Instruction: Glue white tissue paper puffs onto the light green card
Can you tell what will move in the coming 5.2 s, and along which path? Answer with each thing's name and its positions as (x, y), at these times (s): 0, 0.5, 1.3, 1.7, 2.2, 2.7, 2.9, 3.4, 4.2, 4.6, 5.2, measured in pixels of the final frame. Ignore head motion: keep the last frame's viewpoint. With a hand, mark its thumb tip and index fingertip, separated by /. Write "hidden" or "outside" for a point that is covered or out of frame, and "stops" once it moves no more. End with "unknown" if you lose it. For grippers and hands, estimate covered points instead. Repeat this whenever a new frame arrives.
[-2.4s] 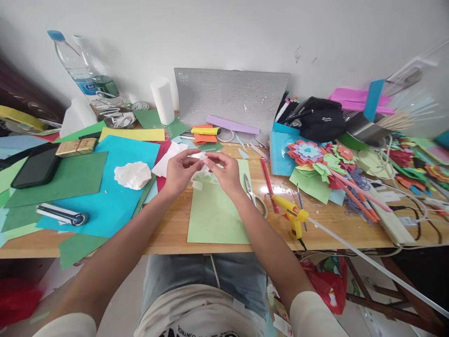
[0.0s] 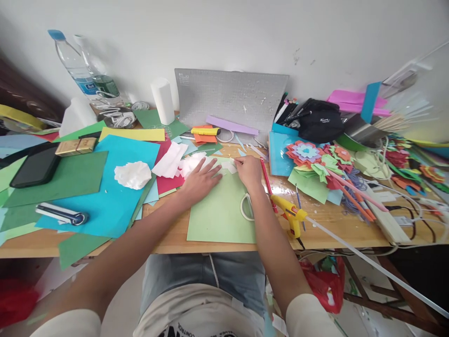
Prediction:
small thin white tissue piece: (227, 166) (226, 162) (224, 155) (210, 165) (198, 165) (201, 164) (203, 163) (206, 168) stops
left hand: (217, 181)/(223, 178) (215, 178)/(219, 168) (214, 162)/(214, 157) (212, 159)/(210, 162) (196, 155)/(193, 152) (199, 158)/(196, 158) (202, 160)/(199, 161) (209, 164)/(205, 169) (208, 166)/(207, 162) (206, 165)/(203, 162) (209, 167)/(210, 163)
right hand: (237, 161)/(233, 163) (233, 159)/(228, 159) (228, 155)/(227, 157) (217, 159)/(215, 166) (209, 179)/(204, 182) (209, 188)/(207, 193) (209, 174)/(207, 179) (204, 169)/(206, 165) (210, 167)/(208, 168) stops

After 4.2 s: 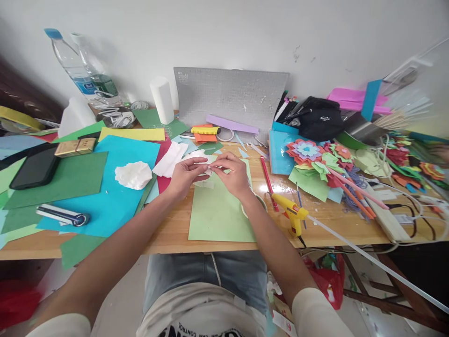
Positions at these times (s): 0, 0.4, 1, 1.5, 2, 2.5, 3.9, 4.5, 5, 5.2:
left hand: (209, 166)/(208, 162) (207, 165)/(204, 162) (209, 167)/(210, 163) (204, 163)/(203, 159) (197, 158)/(193, 157) (204, 165)/(195, 152) (203, 162)/(197, 157) (197, 158)/(191, 154) (198, 159)/(194, 156) (198, 161)/(199, 160)
right hand: (211, 167)/(209, 168) (210, 168)/(210, 172) (212, 168)/(211, 169) (212, 168)/(214, 160) (214, 166)/(218, 159) (216, 165)/(217, 158) (213, 165)/(213, 167) (212, 169)/(208, 172) (213, 166)/(211, 167) (209, 166)/(209, 167)

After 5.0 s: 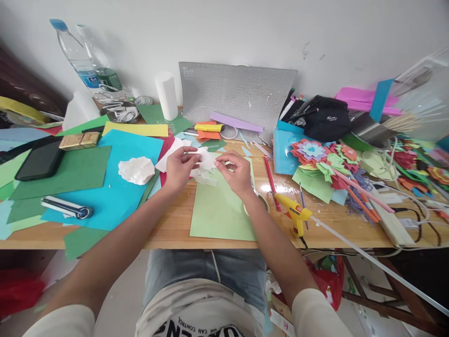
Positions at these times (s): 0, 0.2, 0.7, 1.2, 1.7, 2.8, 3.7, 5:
small thin white tissue piece: (207, 161) (206, 162) (207, 161) (211, 160) (213, 164) (211, 163) (209, 161) (226, 164)
left hand: (202, 156)/(197, 153) (201, 158)/(202, 157) (199, 161)/(201, 162) (212, 163)/(210, 158) (214, 164)/(210, 167) (210, 161)/(210, 164) (206, 159)/(203, 156) (196, 158)/(196, 145)
right hand: (216, 163)/(214, 164) (212, 163)/(212, 164) (216, 160)/(213, 159) (213, 162)/(216, 154) (213, 161)/(215, 162) (214, 160)/(208, 161) (216, 160)/(215, 157) (239, 165)/(238, 163)

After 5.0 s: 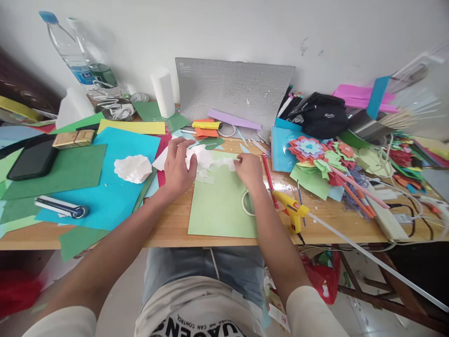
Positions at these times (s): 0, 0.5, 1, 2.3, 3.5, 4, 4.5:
small thin white tissue piece: (224, 162) (224, 161) (219, 159) (210, 159) (205, 162) (200, 161) (202, 165)
left hand: (193, 156)/(194, 143) (196, 158)/(197, 147) (206, 162)/(207, 155) (203, 153)/(200, 161) (207, 155)/(201, 162) (191, 144)/(190, 152) (206, 156)/(199, 162)
right hand: (237, 163)/(236, 161) (237, 162)/(236, 161) (230, 158)/(230, 159) (216, 156)/(217, 160) (207, 161)/(207, 162) (207, 159)/(209, 162) (203, 161)/(204, 158)

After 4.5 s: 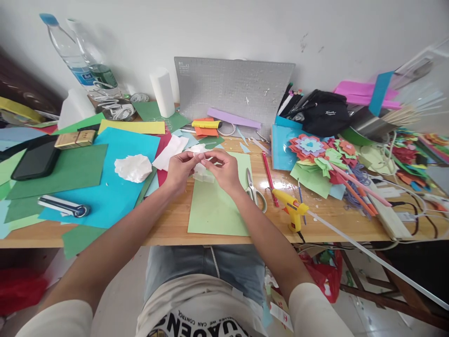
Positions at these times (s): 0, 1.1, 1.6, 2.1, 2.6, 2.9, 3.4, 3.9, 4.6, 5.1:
small thin white tissue piece: (201, 164) (200, 162) (202, 161) (207, 161) (206, 164) (207, 163) (207, 164) (209, 159) (208, 161) (202, 158)
left hand: (204, 155)/(198, 161) (191, 150)/(192, 150) (191, 150)/(187, 136) (211, 160)/(210, 162) (211, 161)/(204, 166) (210, 160)/(206, 162) (211, 162)/(203, 166) (209, 159)/(207, 161) (208, 157)/(205, 161) (198, 150)/(195, 154)
right hand: (202, 160)/(202, 158) (232, 154)/(230, 152) (234, 157)/(231, 155) (210, 159)/(212, 156) (205, 165)/(205, 161) (207, 164)/(209, 160) (206, 167)/(206, 159) (212, 158)/(215, 155) (210, 155)/(207, 161) (210, 157)/(209, 161)

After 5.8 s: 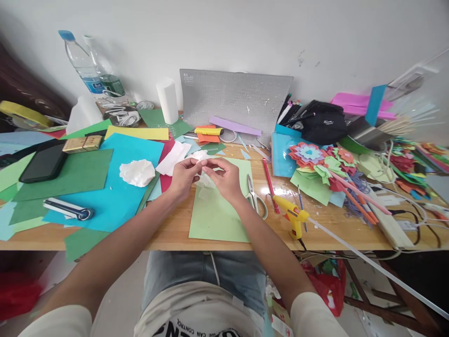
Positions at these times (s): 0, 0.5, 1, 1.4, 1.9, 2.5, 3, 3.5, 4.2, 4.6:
small thin white tissue piece: (203, 166) (208, 165) (211, 162) (207, 164) (208, 165) (204, 167) (206, 166) (211, 164) (209, 163) (205, 165)
left hand: (207, 162)/(201, 168) (210, 164)/(208, 167) (211, 165)/(207, 167) (201, 155)/(197, 159) (206, 159)/(200, 164) (208, 161)/(202, 170) (209, 163)/(208, 168) (211, 163)/(209, 169) (204, 160)/(203, 165) (200, 158)/(199, 162)
right hand: (204, 167)/(203, 164) (211, 161)/(210, 163) (218, 157)/(215, 161) (218, 158)/(216, 163) (218, 162)/(217, 162) (204, 167)/(203, 162) (208, 164)/(207, 162) (214, 159)/(210, 161) (221, 156)/(219, 159) (222, 156)/(219, 158)

